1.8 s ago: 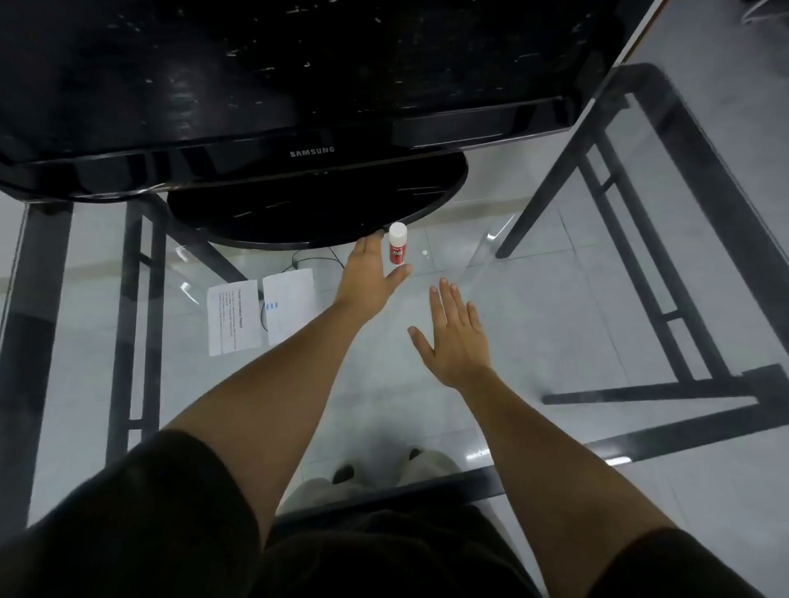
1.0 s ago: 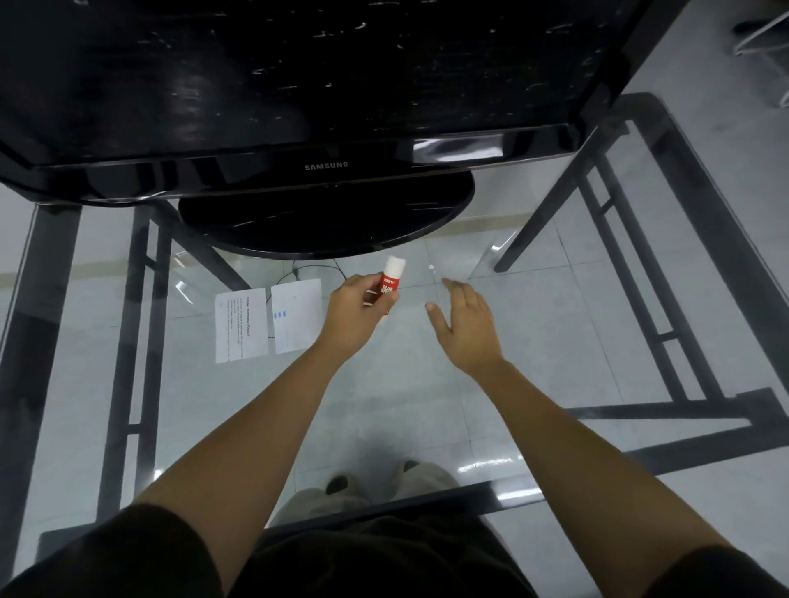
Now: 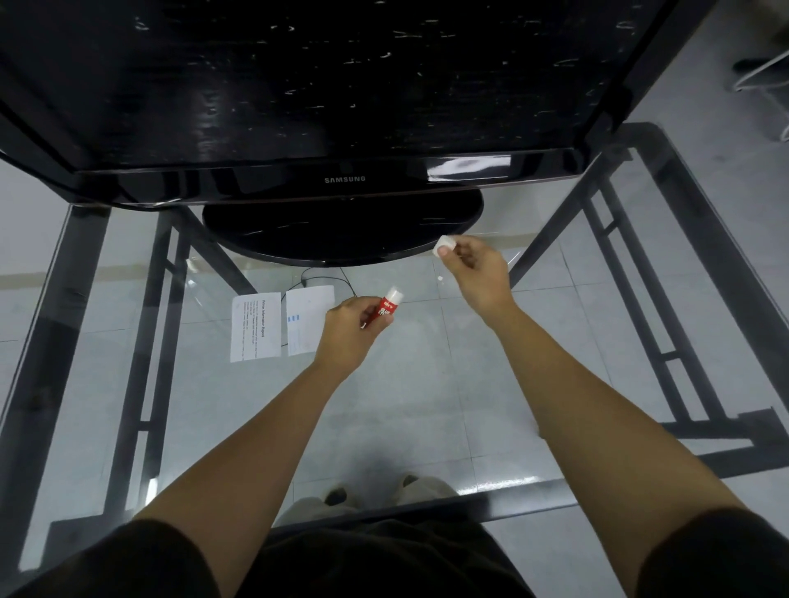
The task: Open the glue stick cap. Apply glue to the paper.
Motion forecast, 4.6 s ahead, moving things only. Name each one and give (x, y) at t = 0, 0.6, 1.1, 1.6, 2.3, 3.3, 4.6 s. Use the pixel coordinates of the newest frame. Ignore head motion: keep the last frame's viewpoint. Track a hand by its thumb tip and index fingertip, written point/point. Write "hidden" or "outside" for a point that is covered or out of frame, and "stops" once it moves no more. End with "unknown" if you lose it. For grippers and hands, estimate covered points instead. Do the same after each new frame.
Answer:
red and white glue stick: (386, 307) (379, 300) (375, 284) (368, 290) (375, 287) stops
white glue stick cap: (444, 245) (428, 279) stops
left hand: (389, 317)/(384, 305) (381, 310)/(373, 294) (379, 294)/(352, 271) (378, 297)/(332, 284) (364, 311)/(359, 305) (336, 298)/(344, 300) (344, 300)/(355, 298)
right hand: (441, 246)/(448, 239) (426, 288)/(432, 270) (430, 276)/(440, 259) (379, 275)/(371, 282) (381, 265)/(374, 286) (374, 265)/(360, 282) (375, 259)/(364, 277)

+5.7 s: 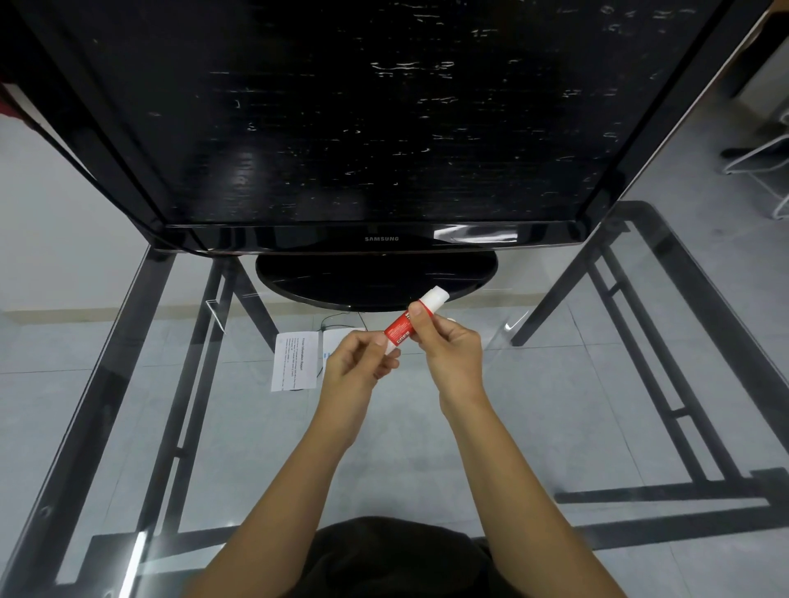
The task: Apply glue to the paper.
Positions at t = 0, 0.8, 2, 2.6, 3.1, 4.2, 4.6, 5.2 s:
red and white glue stick: (409, 322) (409, 318) (305, 333) (339, 378) (333, 386) (352, 383) (355, 376) (370, 382)
paper slip with blue marks and a lined side: (330, 345) (330, 345) (339, 355) (377, 384) stops
left hand: (382, 335)/(392, 334) (386, 336)/(388, 328) (287, 353)/(287, 344) (321, 387)/(321, 374) (341, 387)/(327, 371) (364, 392)/(358, 378) (367, 389)/(361, 374) (378, 393)/(374, 378)
right hand: (412, 304)/(401, 316) (412, 304)/(403, 314) (354, 390)/(351, 360) (394, 417)/(386, 397) (391, 414)/(389, 397) stops

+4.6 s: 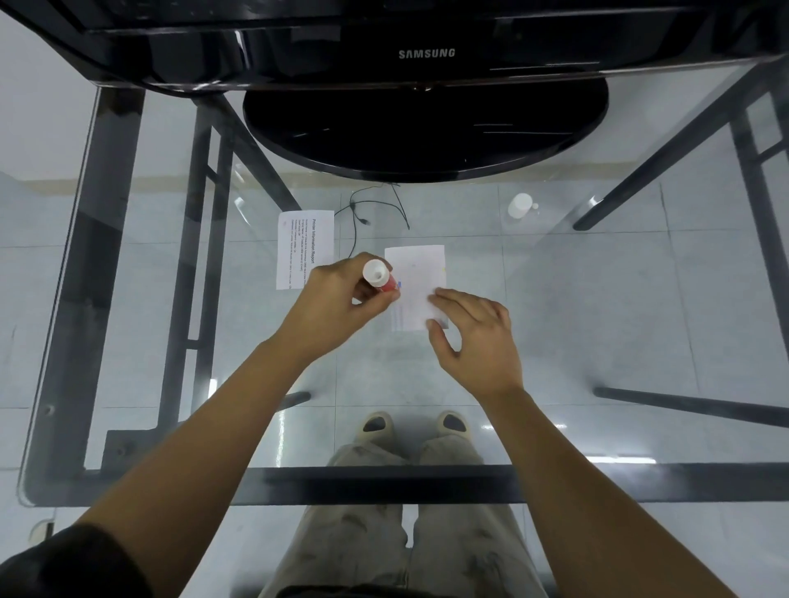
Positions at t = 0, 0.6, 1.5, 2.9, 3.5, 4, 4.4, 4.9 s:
red and white glue stick: (382, 277) (403, 287) (398, 227) (430, 215) (424, 244) (427, 279) (408, 256) (425, 268)
left hand: (399, 296)/(390, 275) (413, 303)/(409, 282) (415, 244)/(407, 226) (441, 229)/(435, 216) (435, 264)/(426, 250) (438, 300)/(437, 281) (424, 279)/(419, 262) (438, 287)/(433, 269)
right hand: (429, 322)/(432, 298) (429, 322)/(430, 299) (428, 323)/(432, 301) (429, 322)/(433, 301) (430, 324)/(436, 313) (432, 326)/(439, 317) stops

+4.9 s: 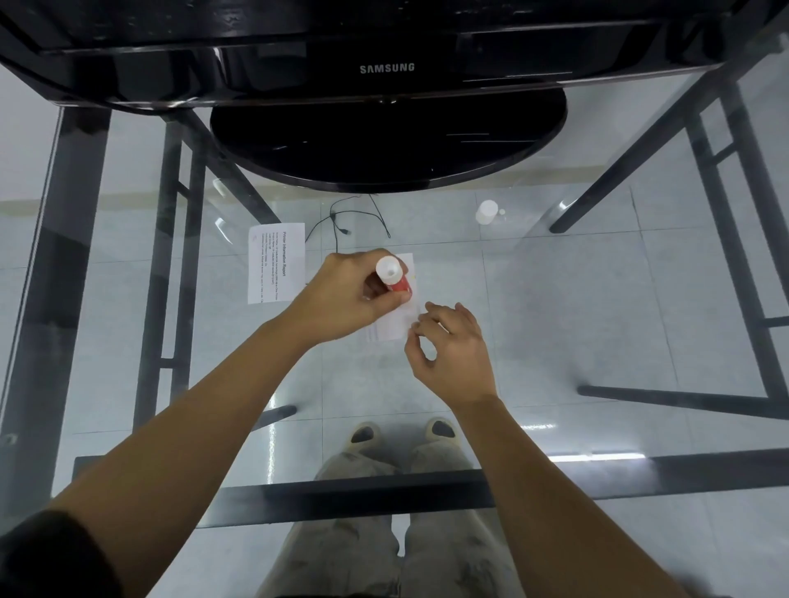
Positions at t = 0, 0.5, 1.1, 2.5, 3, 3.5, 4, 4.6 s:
red and white glue stick: (394, 276) (401, 276) (389, 304) (406, 296) (409, 274) (411, 267) (385, 299) (357, 299)
left hand: (407, 295)/(402, 277) (411, 297)/(405, 280) (400, 319)/(395, 303) (415, 311)/(412, 294) (419, 296)/(416, 276) (418, 282)/(414, 266) (399, 321)/(394, 301) (345, 302)/(340, 300)
right hand: (411, 335)/(416, 327) (425, 351)/(423, 328) (426, 363)/(421, 329) stops

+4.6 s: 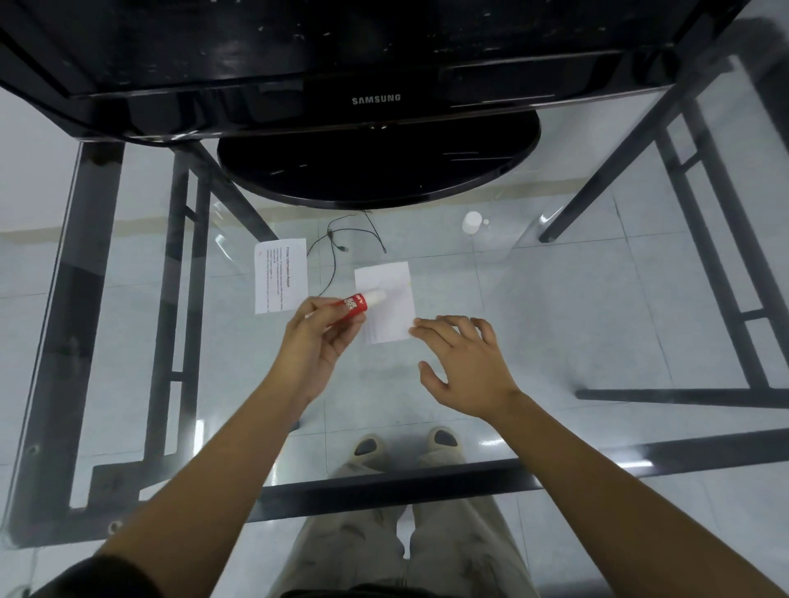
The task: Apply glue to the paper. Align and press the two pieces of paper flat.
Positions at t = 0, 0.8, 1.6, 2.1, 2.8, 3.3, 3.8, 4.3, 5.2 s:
red and white glue stick: (356, 305) (443, 206) stops
paper slip with blue marks and a lined side: (386, 303) (386, 303) (386, 303) (381, 304) (432, 291) (472, 292) (382, 279) (387, 311) (387, 300)
paper slip with black printed text: (281, 275) (281, 275) (268, 264) (288, 281) (356, 296) (386, 295) (367, 327) hidden hidden
left hand: (345, 308)/(341, 306) (452, 222)/(445, 200) (315, 266)/(318, 241) (291, 312)/(291, 288) (360, 326)/(357, 302) (395, 319)/(388, 293) (385, 261)/(384, 281) (365, 284)/(368, 284) (360, 301)/(367, 290)
right hand: (421, 363)/(416, 330) (455, 296)/(478, 260) (447, 295)/(468, 265) (394, 326)/(425, 290) (442, 316)/(445, 301) (476, 317)/(475, 300) (408, 311)/(403, 277) (414, 311)/(421, 293) (414, 305)/(415, 292)

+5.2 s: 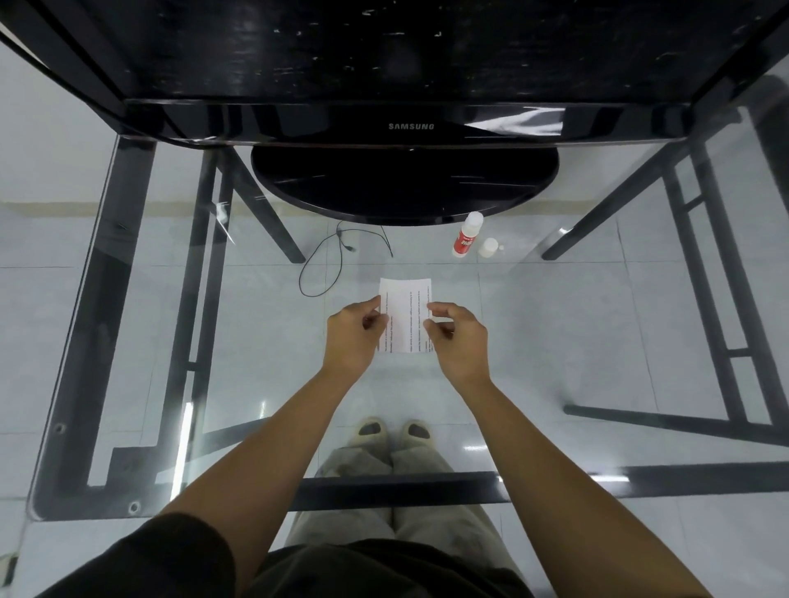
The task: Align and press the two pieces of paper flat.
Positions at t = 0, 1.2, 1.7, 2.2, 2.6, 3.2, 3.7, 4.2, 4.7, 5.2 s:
left hand: (379, 313)/(385, 302) (376, 313)/(378, 293) (383, 325)/(374, 298) (384, 335)/(385, 293) (389, 341)/(382, 296) (395, 347)/(383, 295) (396, 321)/(394, 277) (375, 391)/(396, 347) (388, 337)/(397, 293) (377, 387)/(398, 343)
right hand: (429, 321)/(430, 308) (423, 325)/(425, 311) (422, 326)/(423, 306) (421, 326)/(420, 291) (417, 331)/(420, 292) (409, 348)/(419, 291) stops

